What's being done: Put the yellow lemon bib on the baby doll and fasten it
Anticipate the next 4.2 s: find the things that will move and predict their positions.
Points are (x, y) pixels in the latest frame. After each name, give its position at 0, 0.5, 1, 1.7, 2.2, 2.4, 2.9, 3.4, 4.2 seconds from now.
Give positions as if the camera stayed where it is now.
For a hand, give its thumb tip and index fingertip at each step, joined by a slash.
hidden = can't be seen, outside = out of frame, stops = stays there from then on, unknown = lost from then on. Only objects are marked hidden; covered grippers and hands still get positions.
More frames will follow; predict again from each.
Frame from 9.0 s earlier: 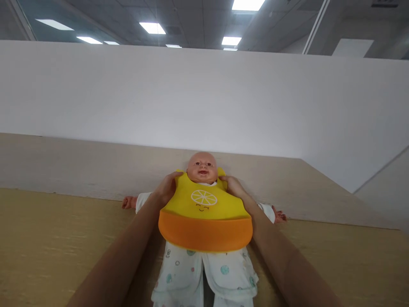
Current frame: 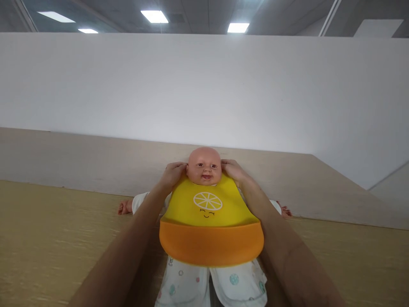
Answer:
yellow lemon bib with orange pocket: (208, 211) (207, 209) (207, 208) (208, 207) (206, 200) (206, 199) (207, 202) stops
left hand: (189, 168)/(190, 171) (190, 170)/(192, 175) (190, 172)/(192, 178) (187, 187)/(187, 183) (184, 181)/(183, 184) (170, 185)/(174, 182) (163, 203)/(171, 193) (157, 239)/(157, 216) (149, 298)/(162, 287)
right hand: (217, 170)/(213, 167) (219, 176)/(216, 175) unknown

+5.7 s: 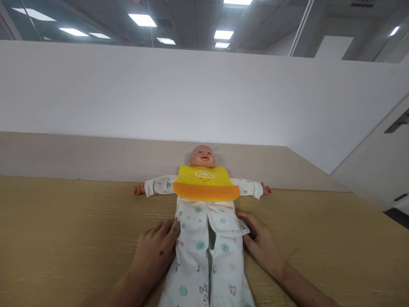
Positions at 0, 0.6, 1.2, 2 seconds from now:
left hand: (170, 239)/(180, 230) (164, 240)/(171, 231) (157, 203)/(156, 206) (159, 167)/(161, 171)
right hand: (244, 232)/(235, 217) (244, 234)/(232, 220) (253, 205)/(245, 201) (240, 163)/(239, 163)

